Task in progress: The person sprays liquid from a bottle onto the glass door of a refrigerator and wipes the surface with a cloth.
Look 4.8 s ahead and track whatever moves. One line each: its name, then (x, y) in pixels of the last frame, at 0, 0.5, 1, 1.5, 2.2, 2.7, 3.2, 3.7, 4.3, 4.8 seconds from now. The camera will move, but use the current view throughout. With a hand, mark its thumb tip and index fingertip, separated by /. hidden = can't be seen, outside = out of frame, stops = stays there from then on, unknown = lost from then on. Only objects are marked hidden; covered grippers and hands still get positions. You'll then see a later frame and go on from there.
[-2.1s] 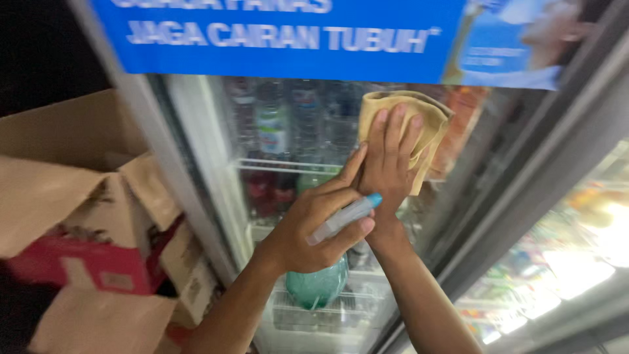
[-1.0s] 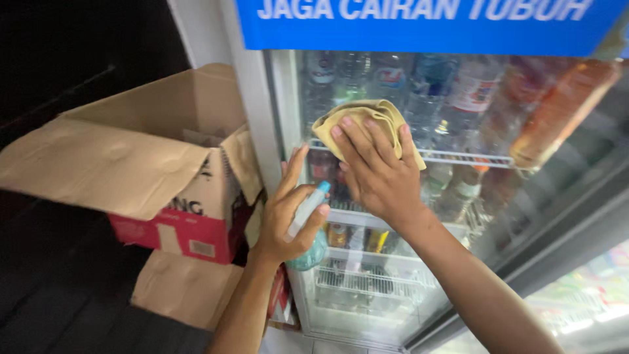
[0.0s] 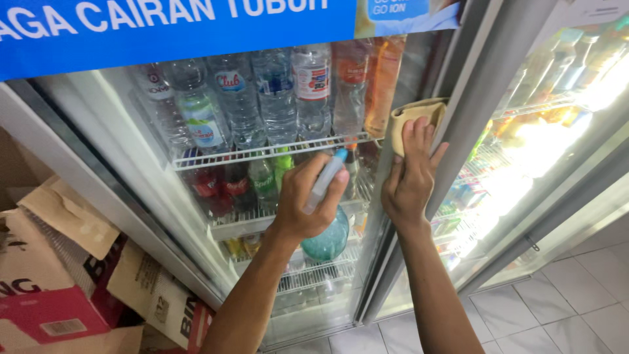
teal spray bottle: (323, 216) (254, 235) (90, 300) (78, 323) (86, 329) (111, 320) (257, 261) (339, 253) (202, 303) (165, 332)
yellow cloth: (418, 128) (376, 127) (77, 164) (133, 162) (163, 205) (104, 219) (276, 167) (385, 166) (268, 191) (212, 255)
left hand: (344, 171)/(338, 174) (253, 188)/(252, 193) (64, 270)/(68, 254) (64, 282)/(74, 277) (77, 287)/(84, 285) (98, 287)/(101, 281) (274, 230)/(266, 216) (354, 229)/(351, 216) (183, 292)/(194, 277) (156, 309)/(167, 298)
right hand: (400, 158)/(410, 125) (338, 143)/(356, 111) (76, 200)/(28, 163) (133, 193)/(81, 171) (169, 224)/(130, 213) (110, 245)/(67, 230) (270, 207)/(262, 175) (363, 191)/(371, 169) (220, 227)/(247, 190) (208, 281)/(189, 264)

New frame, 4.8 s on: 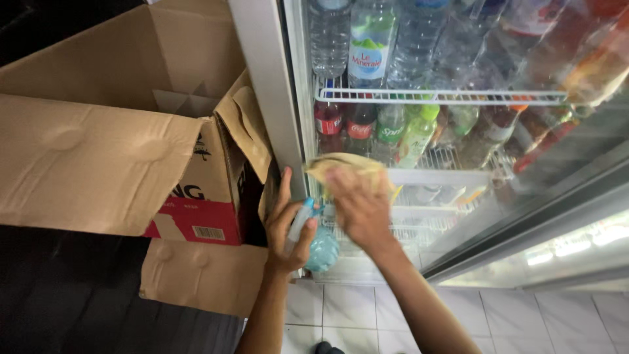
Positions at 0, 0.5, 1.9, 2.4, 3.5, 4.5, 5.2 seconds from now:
teal spray bottle: (314, 241) (312, 247) (446, 246) (383, 246) (293, 266) (287, 269) (346, 266)
yellow cloth: (351, 174) (360, 125) (593, 204) (428, 165) (308, 162) (360, 193) (353, 187)
left hand: (311, 217)/(313, 207) (302, 216)/(310, 211) (471, 210)/(458, 214) (379, 221)/(378, 210) (280, 246)/(280, 232) (286, 238)/(288, 230) (349, 244)/(345, 228)
right hand: (338, 199)/(329, 177) (324, 154)/(336, 123) (582, 217)/(606, 198) (397, 187)/(415, 162) (283, 200)/(279, 172) (366, 200)/(335, 189) (354, 199)/(336, 180)

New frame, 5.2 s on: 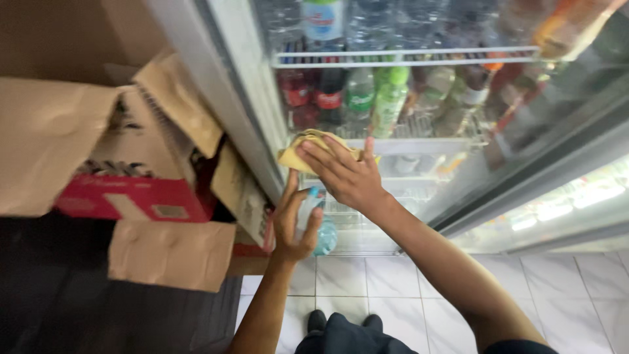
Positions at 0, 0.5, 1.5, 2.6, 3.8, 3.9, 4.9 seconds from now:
teal spray bottle: (317, 228) (448, 224) (303, 241) (281, 254) (353, 250) (361, 251) (366, 249)
yellow cloth: (322, 152) (519, 134) (298, 161) (311, 173) (453, 187) (476, 188) (473, 183)
left hand: (318, 207)/(316, 193) (476, 207)/(470, 194) (303, 220)/(298, 203) (266, 237)/(269, 219) (351, 232)/(352, 221) (361, 229)/(363, 219) (366, 226)/(367, 220)
right hand: (325, 165)/(304, 147) (492, 148)/(527, 127) (300, 175)/(283, 156) (288, 189)/(302, 165) (438, 194)/(458, 176) (457, 197)/(488, 181) (445, 187)/(478, 188)

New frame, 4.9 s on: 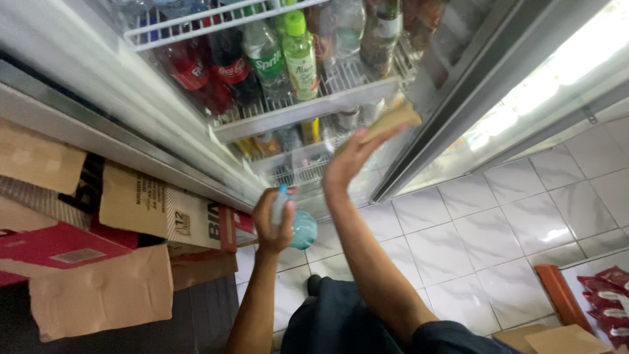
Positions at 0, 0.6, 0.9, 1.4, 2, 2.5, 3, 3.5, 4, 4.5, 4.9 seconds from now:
teal spray bottle: (296, 223) (320, 222) (291, 230) (240, 253) (237, 259) (238, 260) (281, 242) (312, 240) (253, 252) (300, 241) (331, 237)
yellow cloth: (390, 122) (452, 109) (353, 135) (256, 191) (238, 185) (263, 180) (288, 187) (407, 156) (249, 180) (327, 172) (421, 153)
left hand: (288, 199)/(290, 192) (310, 204)/(309, 189) (276, 216)/(275, 198) (221, 240)/(216, 227) (216, 245)/(219, 235) (218, 240)/(224, 232) (270, 229)/(268, 218) (303, 221)/(302, 206) (233, 239)/(225, 224) (290, 225)/(287, 212) (326, 214)/(327, 208)
right hand: (361, 134)/(399, 125) (424, 124)/(461, 106) (315, 153)/(364, 137) (268, 202)/(241, 193) (235, 205)/(233, 180) (278, 191)/(252, 179) (295, 195)/(272, 188) (389, 169)/(418, 152) (226, 206)/(231, 180) (327, 184)/(312, 173) (400, 163)/(429, 152)

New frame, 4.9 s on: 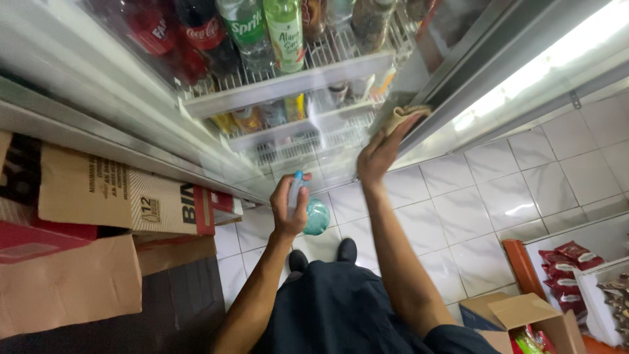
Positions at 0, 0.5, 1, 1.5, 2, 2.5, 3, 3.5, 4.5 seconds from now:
teal spray bottle: (310, 211) (344, 204) (316, 207) (296, 215) (301, 212) (268, 217) (236, 251) (274, 227) (299, 219)
yellow cloth: (405, 118) (409, 178) (365, 143) (368, 134) (359, 109) (334, 130) (234, 183) (315, 154) (314, 164)
left hand: (304, 187)/(305, 180) (354, 173)/(352, 175) (318, 180)/(317, 180) (289, 190)/(293, 187) (294, 187)/(298, 182) (252, 198)/(250, 181) (223, 226)/(215, 213) (269, 207)/(266, 199) (297, 197)/(298, 185)
right hand: (383, 130)/(414, 117) (420, 183)/(413, 174) (374, 135)/(366, 128) (348, 137)/(379, 130) (337, 130)/(372, 114) (300, 148)/(339, 132) (236, 206)/(218, 192) (318, 157)/(333, 134) (314, 159)/(322, 152)

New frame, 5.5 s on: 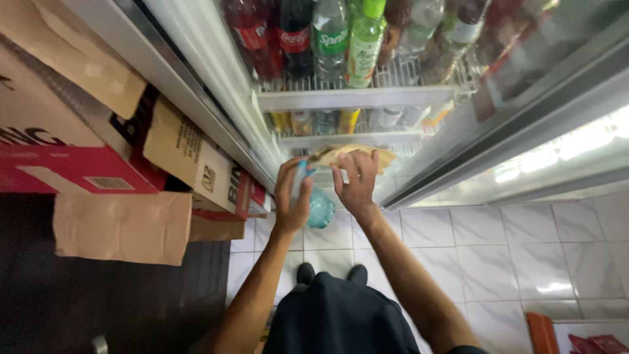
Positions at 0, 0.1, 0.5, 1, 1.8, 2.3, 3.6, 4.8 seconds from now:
teal spray bottle: (314, 201) (303, 206) (314, 204) (344, 203) (391, 206) (297, 215) (294, 216) (369, 215)
yellow cloth: (352, 157) (339, 155) (324, 150) (350, 149) (423, 153) (331, 144) (314, 161) (454, 184)
left hand: (309, 177)/(308, 163) (292, 184)/(291, 170) (307, 185)/(303, 171) (339, 184)/(335, 167) (410, 186)/(408, 177) (293, 197)/(291, 188) (289, 194)/(290, 183) (393, 184)/(384, 190)
right hand: (333, 166)/(341, 155) (323, 170)/(315, 155) (326, 164)/(303, 155) (341, 161)/(344, 153) (408, 154)/(428, 148) (319, 153)/(322, 147) (304, 172)/(295, 165) (454, 186)/(476, 175)

